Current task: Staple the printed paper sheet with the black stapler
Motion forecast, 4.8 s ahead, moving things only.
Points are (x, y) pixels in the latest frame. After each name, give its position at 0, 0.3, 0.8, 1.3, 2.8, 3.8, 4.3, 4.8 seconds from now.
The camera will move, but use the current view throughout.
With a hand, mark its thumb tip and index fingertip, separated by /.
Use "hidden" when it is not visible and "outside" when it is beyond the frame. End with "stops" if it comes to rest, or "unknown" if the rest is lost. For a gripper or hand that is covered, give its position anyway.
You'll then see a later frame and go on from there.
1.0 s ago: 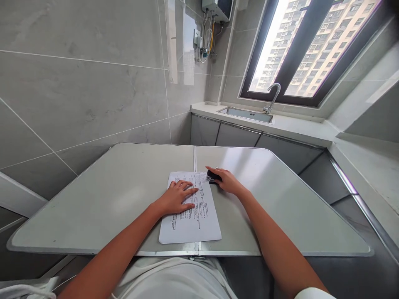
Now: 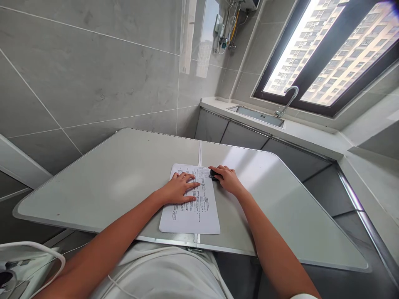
black stapler: (214, 174) (214, 175) (219, 172) (199, 177) (224, 195) (175, 180) (171, 182) (167, 184)
printed paper sheet: (190, 198) (190, 198) (190, 198) (190, 198) (226, 205) (173, 190) (168, 193) (166, 193)
left hand: (197, 199)/(201, 186) (197, 199)/(201, 186) (197, 198)/(200, 185) (182, 166)/(184, 168) (169, 162)/(170, 168) (159, 163)/(161, 163) (160, 166)/(160, 165) (157, 165)/(156, 163)
right hand: (218, 175)/(208, 168) (218, 176)/(208, 171) (226, 177)/(218, 169) (201, 183)/(203, 180) (213, 174)/(213, 166) (170, 162)/(172, 153) (175, 168)/(173, 166) (171, 168)/(169, 166)

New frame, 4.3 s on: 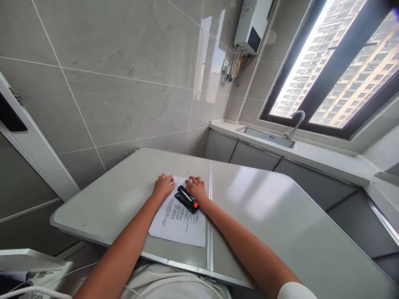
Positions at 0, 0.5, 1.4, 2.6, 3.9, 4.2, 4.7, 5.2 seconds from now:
black stapler: (186, 199) (186, 200) (186, 200) (186, 200) (212, 199) (213, 199) (212, 200) (210, 201)
printed paper sheet: (180, 211) (177, 211) (178, 211) (188, 214) (202, 210) stops
left hand: (173, 183)/(173, 182) (171, 181)/(170, 180) (171, 181)/(171, 177) (171, 179)/(174, 177) (195, 202)/(195, 199) stops
right hand: (187, 186)/(185, 183) (183, 185)/(182, 183) (200, 185)/(200, 181) (208, 198)/(201, 194) (210, 203)/(206, 194) (214, 196)/(214, 197) (222, 198)/(230, 204) (217, 196)/(219, 203)

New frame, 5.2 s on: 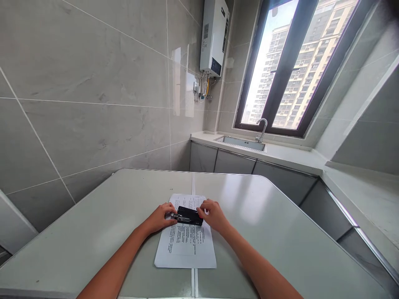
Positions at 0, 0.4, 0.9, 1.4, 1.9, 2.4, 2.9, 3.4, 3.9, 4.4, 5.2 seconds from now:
black stapler: (189, 217) (188, 213) (183, 210) (190, 209) (188, 219) (188, 220) (185, 219) (192, 221) stops
left hand: (177, 221)/(177, 217) (177, 222)/(179, 209) (176, 204)/(183, 203) (172, 199)/(173, 200) (170, 197)/(172, 200) (178, 209)/(181, 202) (184, 221)/(187, 211) (168, 196)/(168, 196) (170, 194)/(175, 190) (166, 201)/(169, 204) (178, 213)/(176, 211)
right hand: (198, 210)/(201, 217) (191, 218)/(189, 213) (188, 218)/(179, 217) (193, 214)/(189, 205) (194, 226)/(188, 218) (187, 217)/(183, 208) (186, 221)/(181, 224) (226, 199)/(222, 200) (225, 203)/(220, 204) (222, 202)/(216, 200) (218, 200)/(214, 195)

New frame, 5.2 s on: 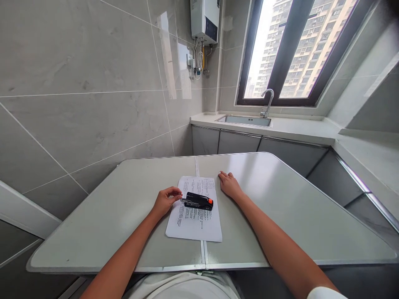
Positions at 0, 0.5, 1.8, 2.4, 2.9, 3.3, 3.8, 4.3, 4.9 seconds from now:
black stapler: (198, 202) (199, 202) (199, 202) (199, 202) (198, 202) (194, 203) (192, 209) (220, 178) (212, 187)
left hand: (183, 196)/(182, 194) (186, 199)/(185, 198) (186, 200)/(185, 199) (185, 198)/(185, 200) (183, 201)/(184, 201) (182, 205)/(183, 206) (186, 209)/(180, 203) (189, 208)/(192, 197) (190, 209)/(193, 199)
right hand: (223, 180)/(218, 176) (208, 186)/(202, 186) (206, 190)/(201, 192) (206, 190)/(202, 193) (206, 189)/(202, 192) (195, 208)/(189, 197) (193, 212)/(185, 204) (221, 180)/(218, 171) (213, 192)/(205, 181)

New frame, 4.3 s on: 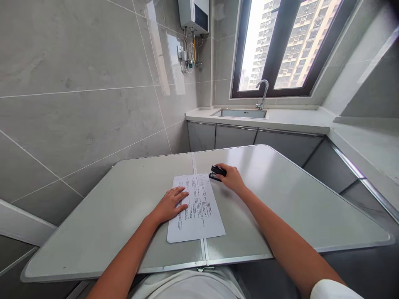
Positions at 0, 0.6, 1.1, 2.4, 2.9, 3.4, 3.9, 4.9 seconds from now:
black stapler: (218, 174) (210, 183) (209, 182) (207, 184) (207, 185) (207, 184) (205, 187) (192, 196)
left hand: (187, 205)/(189, 194) (188, 207)/(190, 196) (189, 209)/(191, 197) (191, 211)/(197, 199) (191, 212)/(198, 199) (191, 212)/(198, 199) (191, 212)/(197, 200) (170, 186)/(174, 186)
right hand: (218, 175)/(215, 167) (210, 187)/(201, 177) (207, 184)/(199, 178) (205, 186)/(197, 180) (205, 187)/(196, 182) (205, 187)/(196, 183) (206, 189)/(196, 188) (192, 197)/(195, 195)

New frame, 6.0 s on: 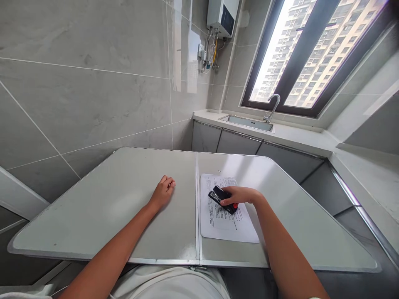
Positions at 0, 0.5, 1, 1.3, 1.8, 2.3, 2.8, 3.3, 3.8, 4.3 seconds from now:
black stapler: (223, 199) (223, 201) (223, 201) (223, 201) (223, 201) (215, 202) (204, 200) (173, 194) stops
printed paper sheet: (225, 208) (225, 207) (225, 207) (225, 207) (224, 209) (217, 210) (202, 211) (170, 205) stops
left hand: (174, 182)/(175, 188) (174, 182)/(175, 188) (174, 182)/(175, 188) (174, 183)/(175, 189) (175, 183)/(175, 189) (174, 184)/(175, 189) (178, 189)/(181, 190) (151, 185)/(159, 183) (159, 184)/(162, 179) (161, 185)/(163, 181)
right hand: (221, 203)/(224, 200) (230, 178)/(233, 182) (219, 178)/(218, 177) (218, 179)/(215, 178) (212, 180)/(213, 174) (205, 180)/(204, 174) (192, 180)/(190, 175) (171, 176)/(171, 167) (184, 182)/(183, 174) (190, 194)/(183, 192)

